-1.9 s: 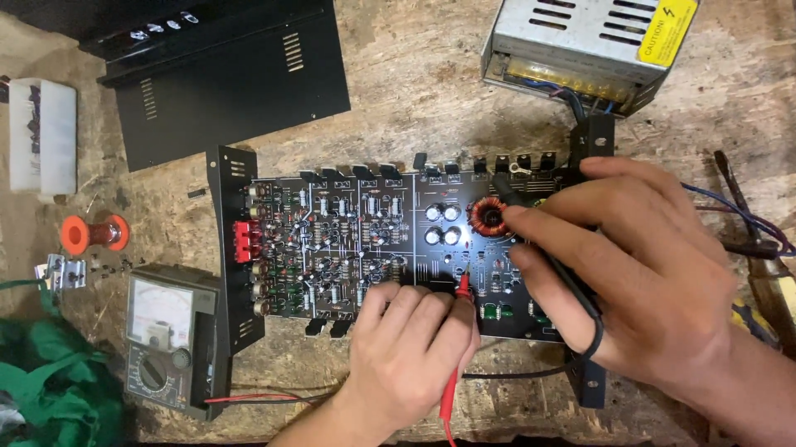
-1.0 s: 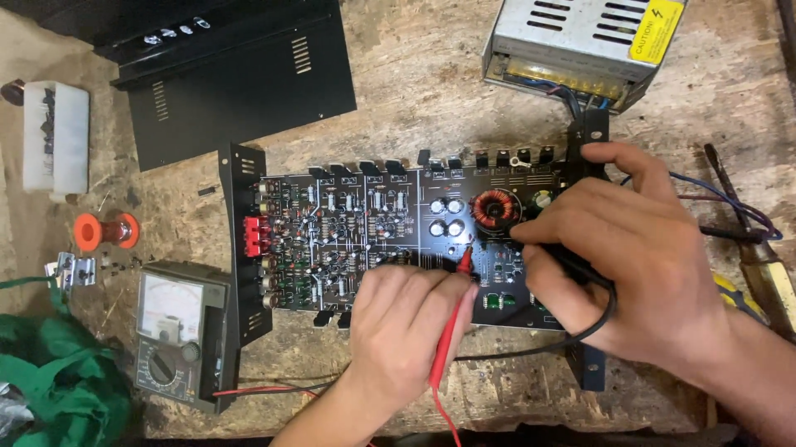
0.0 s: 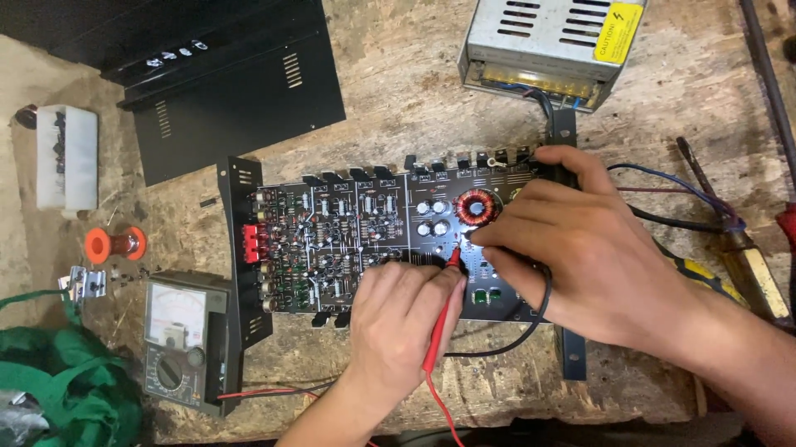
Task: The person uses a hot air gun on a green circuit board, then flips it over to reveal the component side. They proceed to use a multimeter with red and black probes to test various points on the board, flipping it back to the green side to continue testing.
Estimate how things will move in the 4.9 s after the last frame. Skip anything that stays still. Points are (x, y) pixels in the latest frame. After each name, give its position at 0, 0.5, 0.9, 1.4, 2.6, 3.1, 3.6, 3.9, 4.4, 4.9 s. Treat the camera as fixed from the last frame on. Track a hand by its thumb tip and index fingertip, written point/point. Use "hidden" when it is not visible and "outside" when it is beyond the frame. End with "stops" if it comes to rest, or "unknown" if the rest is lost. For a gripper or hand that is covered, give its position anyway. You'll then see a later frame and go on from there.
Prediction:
red multimeter probe with lead: (440, 313) (442, 319) (445, 318) (443, 321) (440, 318) (422, 328) (406, 302) (421, 303) (426, 301) (427, 302)
black multimeter probe with lead: (510, 252) (506, 250) (507, 251) (507, 251) (515, 245) (516, 253) (521, 276) (511, 270) (512, 269) (516, 264)
left hand: (463, 277)/(453, 278) (462, 275)/(451, 279) (460, 274)/(452, 280) (456, 275)/(449, 284) (445, 282)/(444, 290) (441, 304)/(441, 288) (450, 299)/(449, 285) (461, 298)/(459, 285) stops
right hand: (480, 248)/(479, 248) (481, 252)/(475, 246) (480, 253)/(474, 245) (480, 254)/(477, 247) (485, 250)/(483, 242) (483, 246)/(480, 238) (490, 281)/(495, 277) (486, 277)/(490, 275) (487, 277)/(488, 276) (490, 273)/(492, 265)

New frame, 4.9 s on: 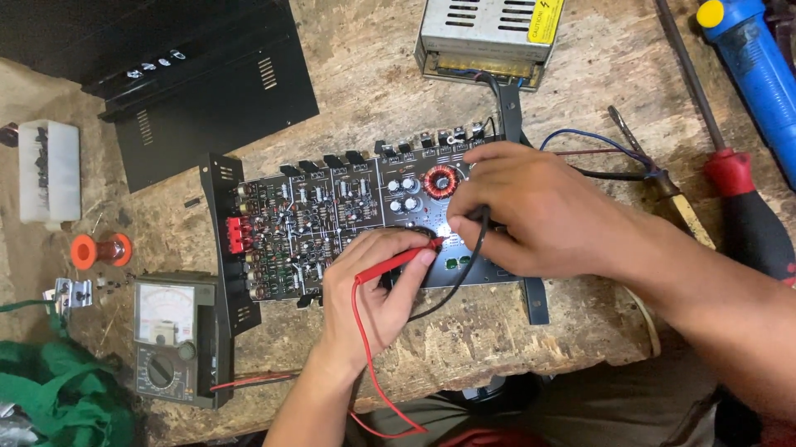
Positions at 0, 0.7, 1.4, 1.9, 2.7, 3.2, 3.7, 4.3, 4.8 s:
red multimeter probe with lead: (398, 261) (399, 260) (399, 261) (398, 260) (394, 265) (401, 264) (403, 296) (193, 368) (168, 375)
black multimeter probe with lead: (473, 219) (476, 217) (471, 222) (471, 225) (458, 245) (469, 249) (478, 238) (518, 314) (543, 364)
left hand: (431, 253)/(430, 243) (432, 252)/(429, 242) (433, 253)/(431, 243) (433, 255)/(432, 243) (425, 265)/(421, 264) (430, 271)/(423, 269) (417, 310)/(430, 286) (219, 386)/(234, 354) (142, 400)/(151, 375)
right hand: (450, 227)/(453, 224) (450, 226)/(452, 222) (451, 230)/(453, 232) (449, 234)/(451, 237) (434, 260)/(443, 258) (442, 268)/(443, 258) (456, 256)/(456, 253) (483, 307)/(465, 279) (537, 386)/(521, 328)

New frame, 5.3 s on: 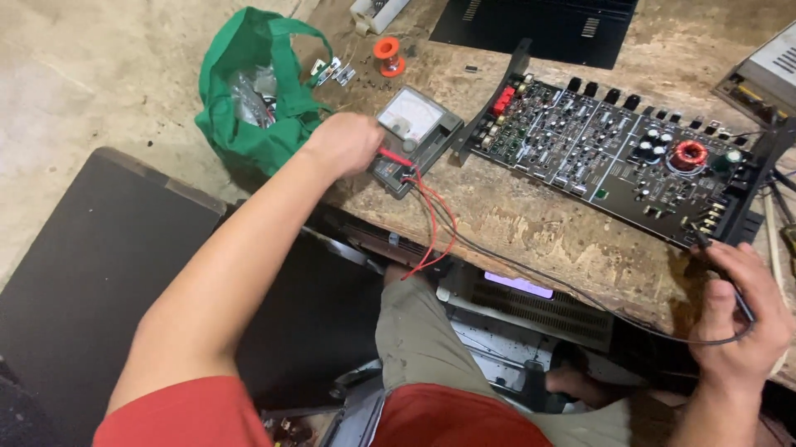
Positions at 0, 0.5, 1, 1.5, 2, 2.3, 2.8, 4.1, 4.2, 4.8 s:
amplifier circuit board with black end plates: (612, 159) (612, 159) (612, 159) (612, 159) (612, 159) (607, 160) (577, 193) (592, 197) stops
red multimeter probe with lead: (392, 155) (388, 127) (381, 134) (383, 134) hidden hidden hidden (444, 321) (448, 306) (448, 358)
black multimeter probe with lead: (729, 281) (730, 277) (731, 274) (735, 286) hidden hidden hidden hidden hidden outside
left hand: (362, 146)/(366, 147) (386, 140)/(366, 147) (382, 147)/(364, 147) (388, 140)/(368, 141) (473, 282)/(485, 229) (475, 152)/(465, 135) (449, 126)/(458, 75) (390, 268)/(414, 280) (381, 265)/(411, 254) (445, 385)/(450, 385)
right hand: (720, 280)/(713, 252) (725, 280)/(715, 253) (726, 274)/(716, 249) (728, 290)/(720, 260) (707, 277)/(772, 237) (715, 267)/(772, 232) outside (522, 359)/(514, 353) (556, 358)/(557, 360) outside/(775, 321)

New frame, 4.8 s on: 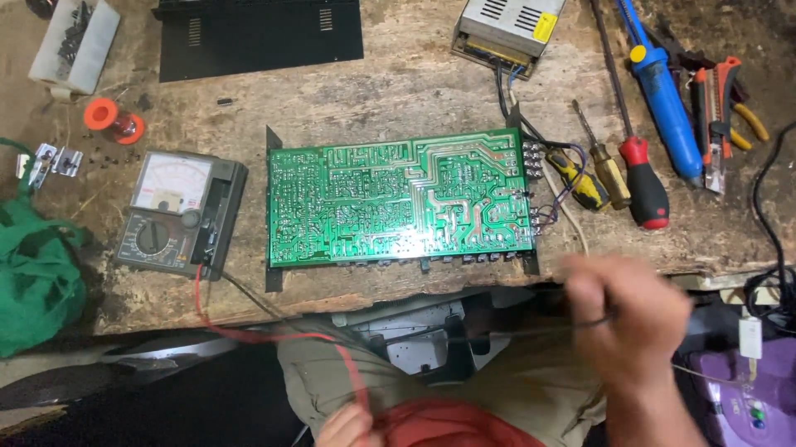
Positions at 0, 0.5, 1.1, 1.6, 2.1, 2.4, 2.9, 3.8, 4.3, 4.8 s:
red multimeter probe with lead: (359, 397) (275, 401) (432, 219) (407, 193) (401, 184) (405, 184) (398, 180) (395, 173) (406, 174) (407, 166)
black multimeter probe with lead: (595, 320) (512, 192) (515, 186) (487, 172) (491, 168) (488, 170) (476, 162) (467, 142) (477, 135) (478, 134)
left hand: (367, 429)/(374, 421) (348, 370)/(350, 347) (449, 214)/(443, 199) (422, 187)/(421, 178) (414, 177)/(415, 169) (419, 178)/(418, 170) (411, 171)/(413, 164) (410, 167)/(410, 156) (417, 169)/(413, 158) (418, 162)/(415, 153)
right hand: (573, 266)/(558, 260) (513, 187)/(491, 172) (489, 174)/(486, 168) (464, 162)/(459, 157) (470, 157)/(468, 154) (468, 158)/(464, 158) (453, 158)/(451, 151) (446, 142)/(443, 133) (456, 137)/(450, 133) (457, 135)/(453, 131)

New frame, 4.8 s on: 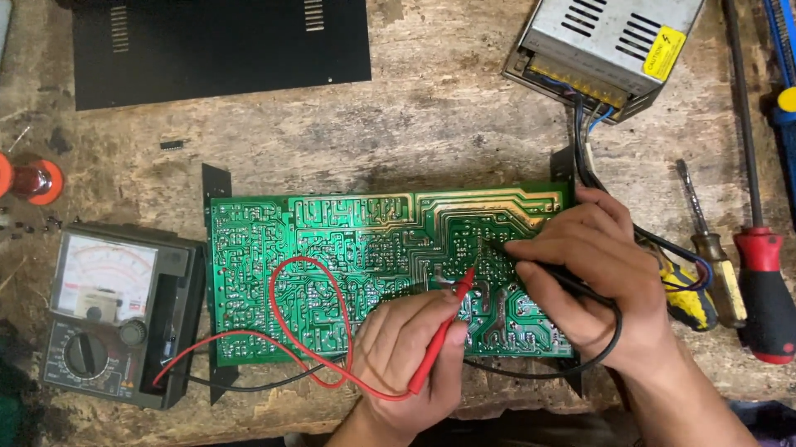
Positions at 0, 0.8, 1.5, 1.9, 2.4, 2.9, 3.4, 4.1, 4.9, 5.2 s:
black multimeter probe with lead: (553, 273) (558, 280) (561, 286) (559, 278) (561, 281) (555, 274) (570, 285) (573, 287) (581, 295) (575, 291)
right hand: (519, 265)/(513, 257) (517, 268)/(513, 265) (520, 276)/(514, 271) (521, 271)/(513, 257) (519, 271)/(511, 260) (517, 270)/(510, 260) (526, 274)/(519, 270) (535, 275)/(526, 275) stops

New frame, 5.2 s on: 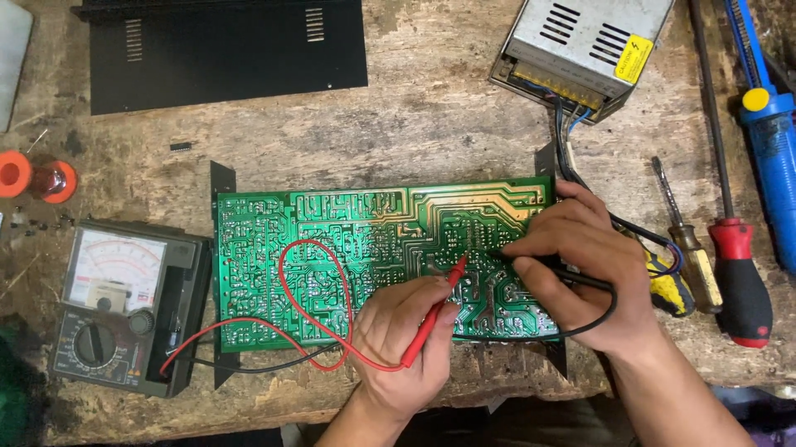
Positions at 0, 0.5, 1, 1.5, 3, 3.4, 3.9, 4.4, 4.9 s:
red multimeter probe with lead: (434, 312) (448, 320) (450, 320) (445, 319) (460, 317) (463, 320) (466, 317) (457, 315) (463, 296)
black multimeter probe with lead: (553, 269) (566, 276) (567, 277) (574, 280) (573, 272) (581, 275) (582, 271) (571, 265) (585, 264)
left hand: (449, 309)/(443, 288) (466, 318)/(459, 298) (467, 318)/(460, 298) (464, 318)/(455, 299) (478, 311)/(480, 289) (477, 316)/(488, 297) (482, 311)/(484, 301) (482, 312)/(488, 290) (493, 297)/(496, 275)
right hand: (518, 257)/(510, 259) (530, 260)/(524, 266) (534, 259)/(525, 264) (541, 257)/(531, 265) (538, 250)/(528, 259) (538, 249)/(531, 256) (542, 245)/(531, 249) (540, 238)/(537, 249) (551, 239)/(542, 250)

